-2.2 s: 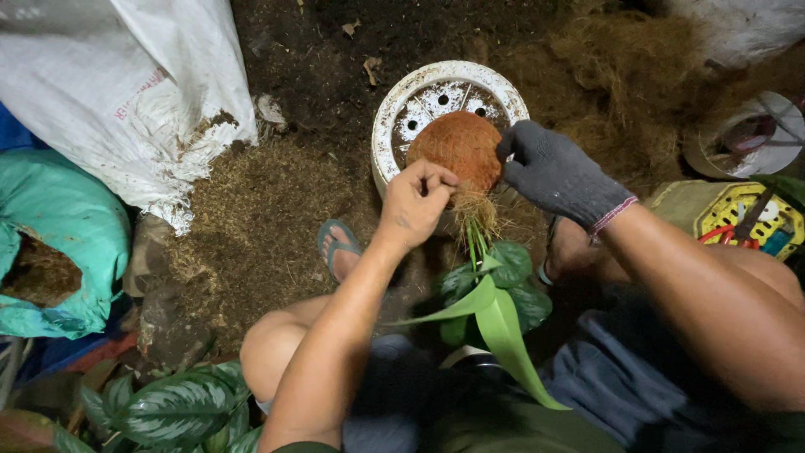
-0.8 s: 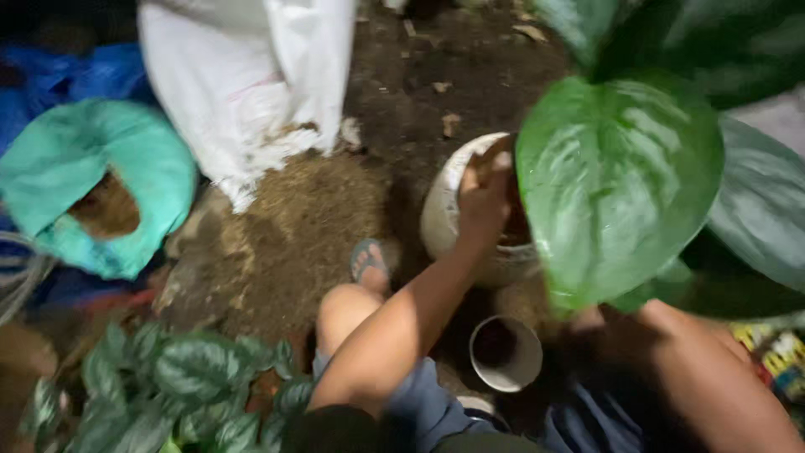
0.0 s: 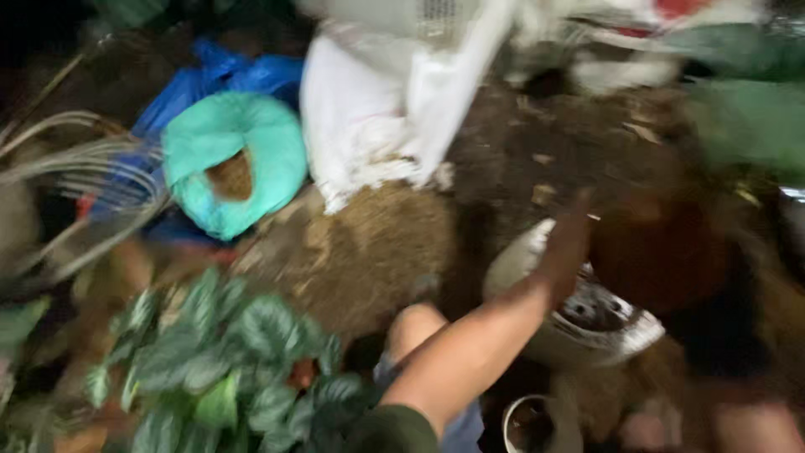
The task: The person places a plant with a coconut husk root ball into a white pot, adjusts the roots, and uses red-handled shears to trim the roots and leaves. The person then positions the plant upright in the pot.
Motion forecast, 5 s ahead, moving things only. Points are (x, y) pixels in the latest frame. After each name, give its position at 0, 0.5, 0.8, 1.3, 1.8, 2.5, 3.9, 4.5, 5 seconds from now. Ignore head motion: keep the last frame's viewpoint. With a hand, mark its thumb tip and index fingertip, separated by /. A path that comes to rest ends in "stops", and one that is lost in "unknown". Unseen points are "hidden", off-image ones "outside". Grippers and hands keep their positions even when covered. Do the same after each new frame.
leafy plant with coconut husk root ball: (654, 252) (565, 230) (568, 236) (581, 237) (574, 273) (583, 245) (573, 242) (569, 250) (565, 248)
left hand: (587, 202)/(587, 215) (502, 185)/(531, 187) (518, 201)/(545, 193) (500, 192)/(547, 197) (546, 206)/(583, 211) (533, 207)/(563, 216) (486, 193)/(547, 208) (523, 205)/(567, 205) (515, 208)/(561, 203)
right hand: (574, 206)/(544, 201) (584, 178)/(544, 177) (650, 203)/(611, 197) (653, 214)/(616, 201) (710, 199)/(667, 186) (640, 216)/(605, 211) (639, 235)/(643, 191) (614, 229)/(624, 199) (607, 232)/(630, 200)

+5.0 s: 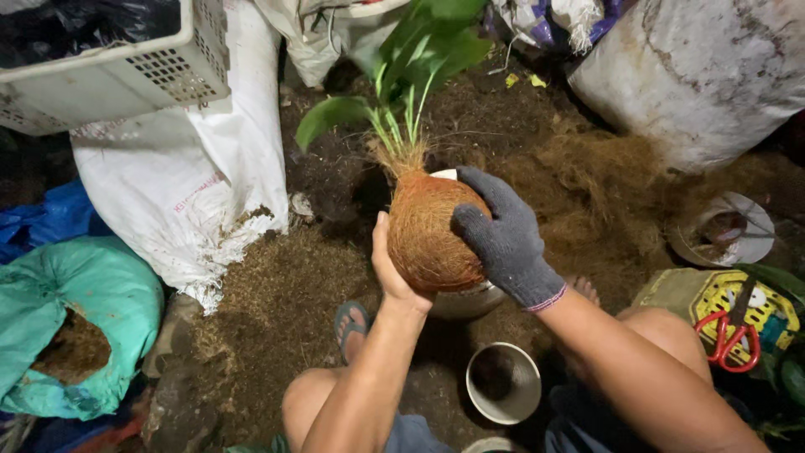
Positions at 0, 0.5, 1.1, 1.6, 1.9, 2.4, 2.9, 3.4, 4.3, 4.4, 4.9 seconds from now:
leafy plant with coconut husk root ball: (435, 233) (431, 226) (440, 215) (470, 215) (444, 231) (453, 238) (460, 228) (455, 222) (454, 221) (441, 213) (428, 213)
left hand: (379, 214)/(419, 192) (361, 218)/(406, 188) (393, 255)/(373, 191) (429, 237)/(422, 162) (430, 229)/(420, 179) (435, 242)/(421, 183) (444, 235)/(413, 182) (450, 232)/(410, 180) (469, 224)/(417, 196) (476, 235)/(397, 184) (444, 229)/(382, 196)
right hand: (455, 207)/(466, 169) (459, 233)/(481, 171) (537, 218)/(499, 170) (540, 162)/(473, 162) (502, 185)/(446, 190) (504, 187)/(452, 194) (525, 172)/(467, 177) (508, 187)/(480, 179) (495, 179)/(476, 170) (508, 177)/(471, 172) (492, 189)/(466, 177)

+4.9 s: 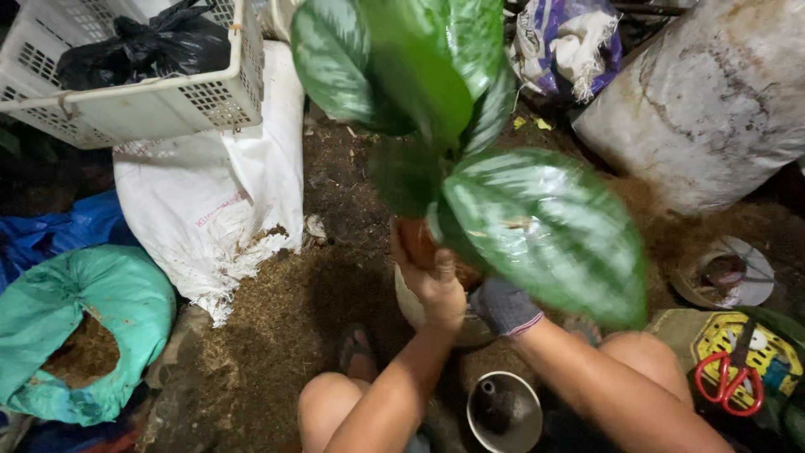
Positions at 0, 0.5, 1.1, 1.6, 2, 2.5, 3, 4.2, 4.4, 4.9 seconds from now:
leafy plant with coconut husk root ball: (440, 242) (453, 214) (432, 227) (443, 247) (454, 242) (449, 246) (447, 246) (444, 258) stops
left hand: (456, 256)/(399, 223) (384, 222)/(397, 204) (363, 220)/(403, 200) (366, 204)/(423, 198) (386, 237)/(409, 207) (366, 219)/(423, 203) (384, 238)/(397, 207) (361, 231)/(408, 217) (368, 227)/(403, 221) (381, 233)/(416, 235)
right hand: (500, 223)/(476, 211) (459, 231)/(501, 193) (477, 221)/(472, 195) (502, 205)/(451, 198) (506, 202)/(456, 194) (514, 196)/(457, 196) (519, 213)/(472, 204) (480, 237)/(469, 221) (500, 233)/(481, 226) (480, 255)/(477, 234)

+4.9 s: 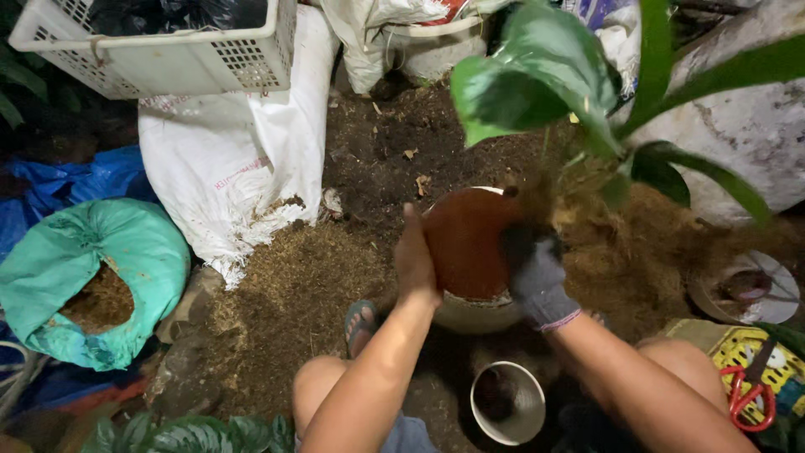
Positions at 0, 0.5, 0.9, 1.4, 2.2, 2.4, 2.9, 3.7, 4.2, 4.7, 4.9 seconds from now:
left hand: (406, 211)/(440, 216) (392, 198)/(445, 195) (402, 206)/(445, 200) (426, 206)/(445, 207) (497, 251)/(421, 203) (462, 228)/(430, 188) (472, 240)/(452, 196) (450, 247)/(441, 204) (448, 231)/(441, 195) (444, 212)/(428, 200) (481, 235)/(424, 197)
right hand: (504, 243)/(502, 221) (524, 236)/(514, 215) (507, 244)/(514, 213) (529, 208)/(518, 219) (512, 230)/(520, 207) (526, 212)/(526, 192) (525, 217)/(497, 209) (539, 210)/(498, 201) (506, 235)/(506, 200) (497, 245)/(495, 201) (502, 240)/(498, 198)

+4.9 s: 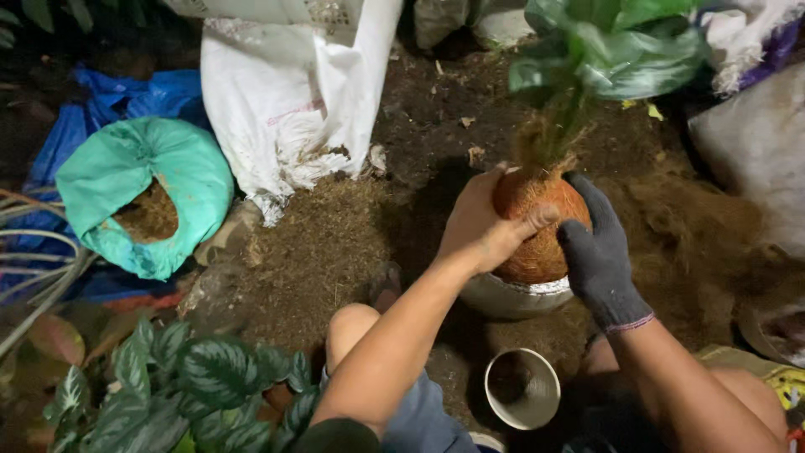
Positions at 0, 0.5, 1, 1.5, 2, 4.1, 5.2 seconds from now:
leafy plant with coconut husk root ball: (538, 226) (543, 235) (541, 238) (502, 236) (429, 266) (433, 252) (447, 257)
red-handled shears: (799, 431) (799, 431) (799, 431) (799, 431) (799, 431) (798, 391) (541, 271)
left hand: (550, 215)/(494, 168) (557, 218)/(526, 172) (558, 213)/(536, 170) (516, 189)/(524, 181) (458, 253)/(449, 216) (463, 225)/(459, 208) (475, 237)/(476, 212)
right hand: (568, 226)/(572, 182) (599, 195)/(563, 186) (592, 202)/(569, 189) (534, 254)/(527, 238) (442, 285)/(444, 274) (775, 392)/outside (535, 289)/(541, 243)

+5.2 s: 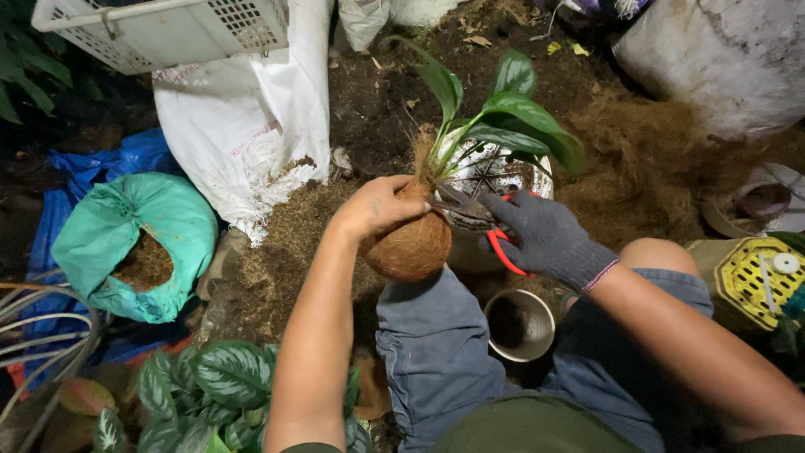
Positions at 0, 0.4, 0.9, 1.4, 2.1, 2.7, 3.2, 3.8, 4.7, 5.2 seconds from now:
leafy plant with coconut husk root ball: (407, 235) (410, 237) (416, 239) (417, 239) (424, 239) (431, 246) (431, 246) (413, 238) (402, 242) (409, 245)
red-handled shears: (488, 220) (486, 223) (480, 229) (487, 229) (487, 235) (473, 242) (497, 234) (451, 252) (469, 245) (475, 245)
left hand: (425, 208)/(423, 188) (436, 219)/(433, 189) (449, 225)/(423, 189) (449, 224)/(410, 183) (442, 217)/(424, 188) (455, 236)/(426, 202) (453, 235)/(426, 200) (425, 245)/(390, 198) (418, 243)/(386, 199) (434, 251)/(399, 205)
right hand: (491, 239)/(484, 196) (492, 240)/(485, 197) (486, 246)/(485, 200) (498, 242)/(488, 205) (500, 251)/(494, 199) (508, 250)/(505, 206) (526, 255)/(517, 208) (457, 260)/(468, 225) (491, 254)/(480, 222) (506, 261)/(493, 226)

